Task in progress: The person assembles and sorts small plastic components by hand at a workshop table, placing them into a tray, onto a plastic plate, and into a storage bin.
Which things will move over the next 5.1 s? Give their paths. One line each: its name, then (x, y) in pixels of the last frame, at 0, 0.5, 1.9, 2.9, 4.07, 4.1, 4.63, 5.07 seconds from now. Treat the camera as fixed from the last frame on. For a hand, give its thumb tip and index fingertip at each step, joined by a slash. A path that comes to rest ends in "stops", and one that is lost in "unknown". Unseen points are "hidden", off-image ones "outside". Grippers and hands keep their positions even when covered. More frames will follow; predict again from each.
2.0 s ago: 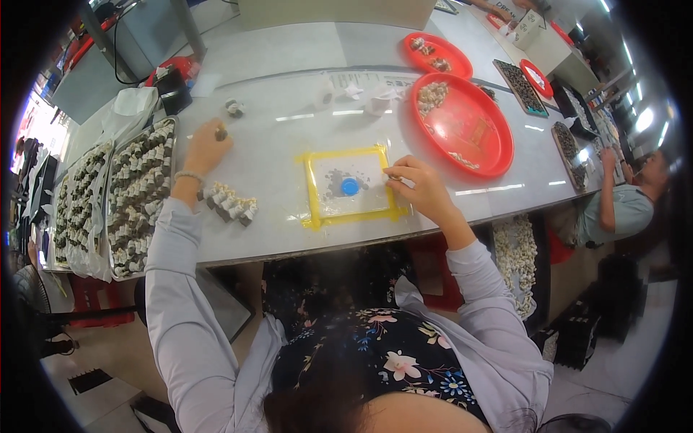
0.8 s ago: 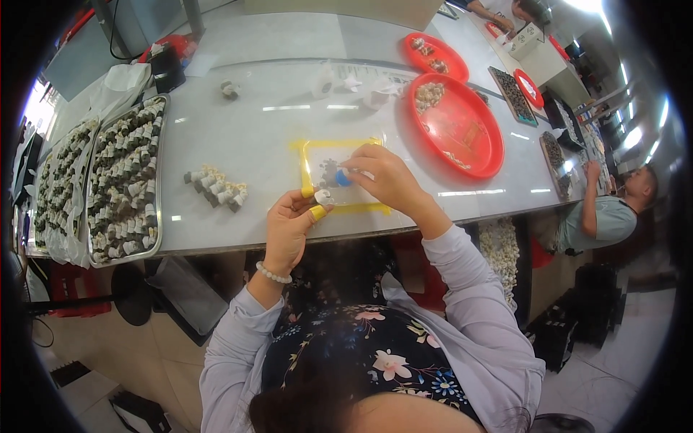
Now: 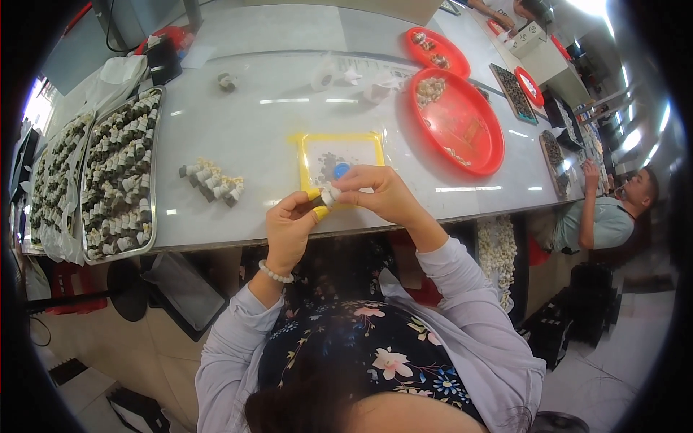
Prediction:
small white and dark figurine body: (326, 196) (329, 206) (257, 205) stops
small white and dark figurine body: hidden hidden hidden (252, 129) (247, 128) (247, 128) (266, 148) (304, 195)
small cream figurine head: (336, 192) (339, 203) (263, 192) stops
small cream figurine head: hidden hidden (377, 170) (351, 166) (344, 165) stops
left hand: (323, 210)/(320, 192) (323, 220)/(318, 206) (229, 86)/(229, 78) (259, 135)/(250, 124) (243, 137)/(252, 119) (243, 136)/(252, 119) (259, 149)/(267, 131) (302, 202)/(310, 179)
right hand: (343, 199)/(337, 188) (350, 204)/(343, 193) (380, 180)/(377, 162) (361, 172)/(356, 162) (353, 169)/(349, 160) stops

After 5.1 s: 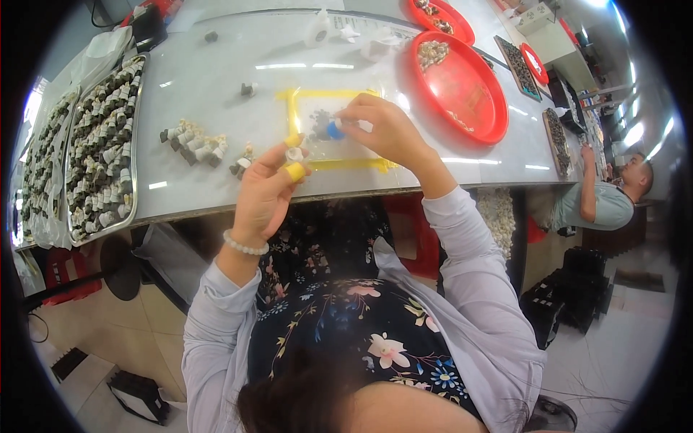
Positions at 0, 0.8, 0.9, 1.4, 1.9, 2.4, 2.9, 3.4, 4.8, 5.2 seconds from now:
small white and dark figurine body: (293, 156) (310, 147) (310, 148) (314, 150) (319, 162) (229, 169) (236, 166) stops
small white and dark figurine body: (247, 90) (247, 90) (247, 90) (247, 90) (247, 90) (247, 90) (247, 90) (266, 87) (312, 140) (311, 140)
small cream figurine head: (337, 122) (335, 130) (328, 135) (323, 145) (330, 157) (286, 153) (242, 151) stops
left hand: (291, 163)/(300, 138) (292, 141)/(310, 148) (294, 140)/(313, 149) (299, 142)/(317, 147) (315, 165)/(317, 159) (234, 175)/(220, 163) (234, 131)/(221, 110) (267, 90)/(265, 84) (301, 145)/(302, 133) (302, 145)/(303, 132)
right hand: (348, 126)/(341, 116) (343, 137)/(333, 122) (337, 140)/(329, 125) (334, 152)/(325, 139) (346, 167)/(337, 146) (440, 121)/(441, 109) (427, 73)/(426, 64) (393, 126)/(390, 117) (349, 132)/(344, 121) (345, 130)/(339, 121)

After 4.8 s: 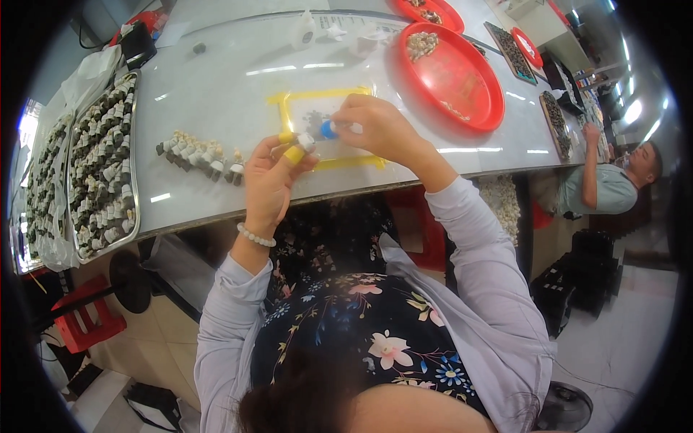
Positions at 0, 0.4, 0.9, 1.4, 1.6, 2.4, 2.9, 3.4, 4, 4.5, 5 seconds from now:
small white and dark figurine body: (305, 142) (304, 142) (306, 143) (307, 146) (306, 148) (268, 174) (251, 160) stops
small white and dark figurine body: (199, 49) (199, 49) (199, 49) (199, 49) (199, 49) (199, 49) (199, 49) (238, 83) (307, 149) (305, 154) (310, 148)
small cream figurine head: (332, 126) (328, 125) (332, 124) (317, 138) (315, 142) (270, 161) (256, 149) stops
small cream figurine head: hidden hidden hidden hidden hidden hidden hidden hidden (361, 131) (336, 126) (330, 125)
left hand: (295, 148)/(296, 135) (296, 148)/(297, 135) (297, 149)/(298, 136) (299, 150)/(300, 139) (297, 151)/(301, 143) (257, 190)/(259, 176) (212, 107)/(201, 85) (202, 51)/(200, 41) (298, 156)/(301, 141) (291, 151)/(299, 145) (301, 154)/(302, 140)
right hand: (343, 131)/(337, 120) (339, 129)/(332, 120) (342, 129)/(336, 120) (328, 141)/(318, 129) (327, 146)/(317, 136) (459, 104)/(461, 95) (452, 100)/(450, 90) (364, 141)/(362, 133) (372, 139)/(367, 128) (344, 130)/(343, 121) (338, 128)/(336, 122)

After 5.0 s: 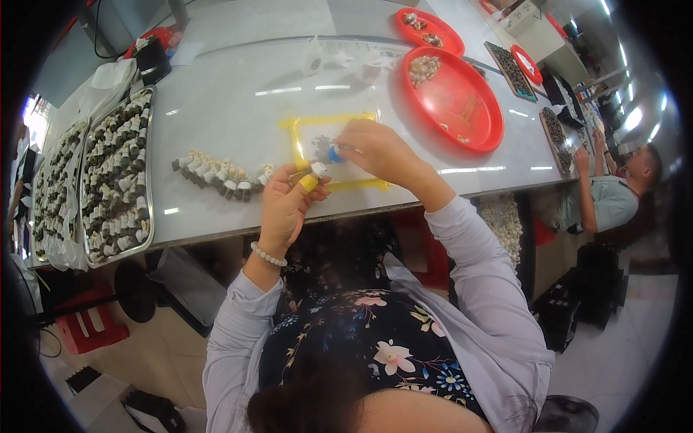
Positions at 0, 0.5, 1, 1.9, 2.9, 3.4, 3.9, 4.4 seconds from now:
small white and dark figurine body: (318, 170) (320, 172) (318, 172) (269, 185) hidden hidden hidden hidden
small cream figurine head: (337, 148) (336, 144) (327, 164) (265, 172) hidden hidden hidden hidden
left hand: (310, 176)/(311, 163) (313, 176)/(314, 164) (310, 176)/(313, 166) (270, 201)/(264, 186) (242, 172)/(218, 146) (269, 223)/(240, 193) (181, 293)/(170, 284) (193, 426)/(189, 424)
right hand: (345, 152)/(342, 146) (346, 148)/(343, 141) (337, 168)/(327, 157) (387, 178)/(382, 162) (407, 181)/(404, 164) (345, 203)/(324, 168) (223, 274)/(214, 270) (178, 393)/(177, 389)

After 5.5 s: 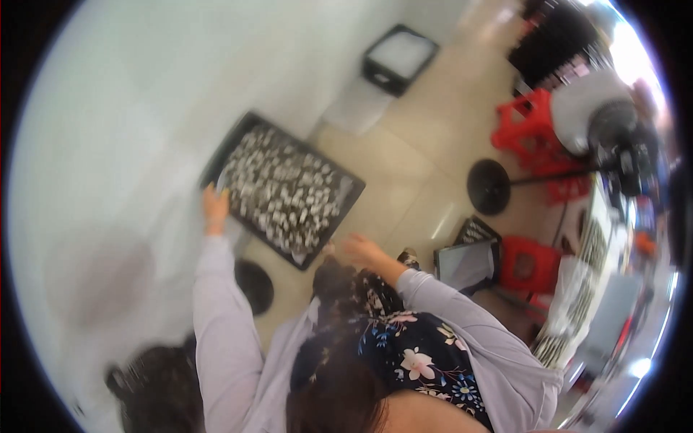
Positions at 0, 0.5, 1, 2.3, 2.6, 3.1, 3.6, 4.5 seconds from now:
black plastic tray of figurine parts: (283, 188) (295, 184) (343, 238) outside (533, 425) (510, 410) (516, 409) (518, 413)
small paper label with clear tape: hidden hidden hidden hidden hidden (505, 419) (507, 413) (510, 402)
left hand: (222, 197)/(211, 190) (245, 153)/(237, 151) (250, 175)/(239, 173) (595, 367)/(591, 367) (579, 379)/(574, 378) (549, 371)/(546, 367) (543, 386)/(550, 376) (532, 407)/(531, 405)
right hand: (342, 245)/(339, 244) (336, 235)/(344, 231) (401, 268)/(405, 258) outside outside outside (518, 430)/(522, 427) (523, 408)/(525, 407)

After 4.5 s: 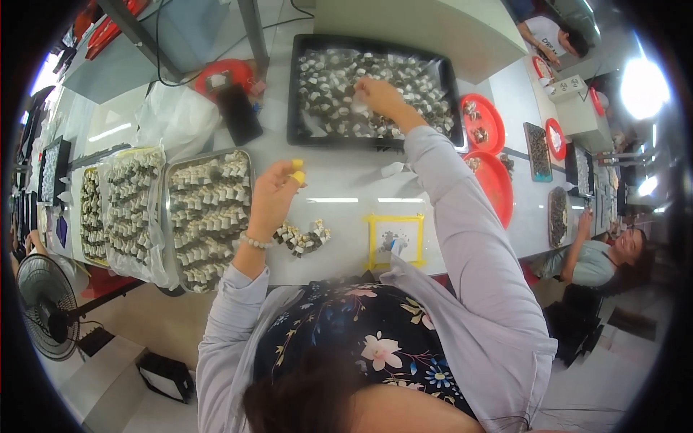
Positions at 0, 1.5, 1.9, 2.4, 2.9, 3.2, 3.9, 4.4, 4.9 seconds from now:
small paper label with clear tape: (360, 102) (232, 4) outside outside outside outside outside outside hidden
left hand: (299, 177)/(301, 166) (219, 21)/(222, 16) (230, 4)/(233, 0) (233, 2)/outside (233, 3)/outside outside outside (231, 11)/(218, 12) (200, 187)/(200, 177)
right hand: (358, 98)/(359, 87) outside outside outside outside outside outside (251, 6)/(268, 12) (323, 257)/(327, 253)

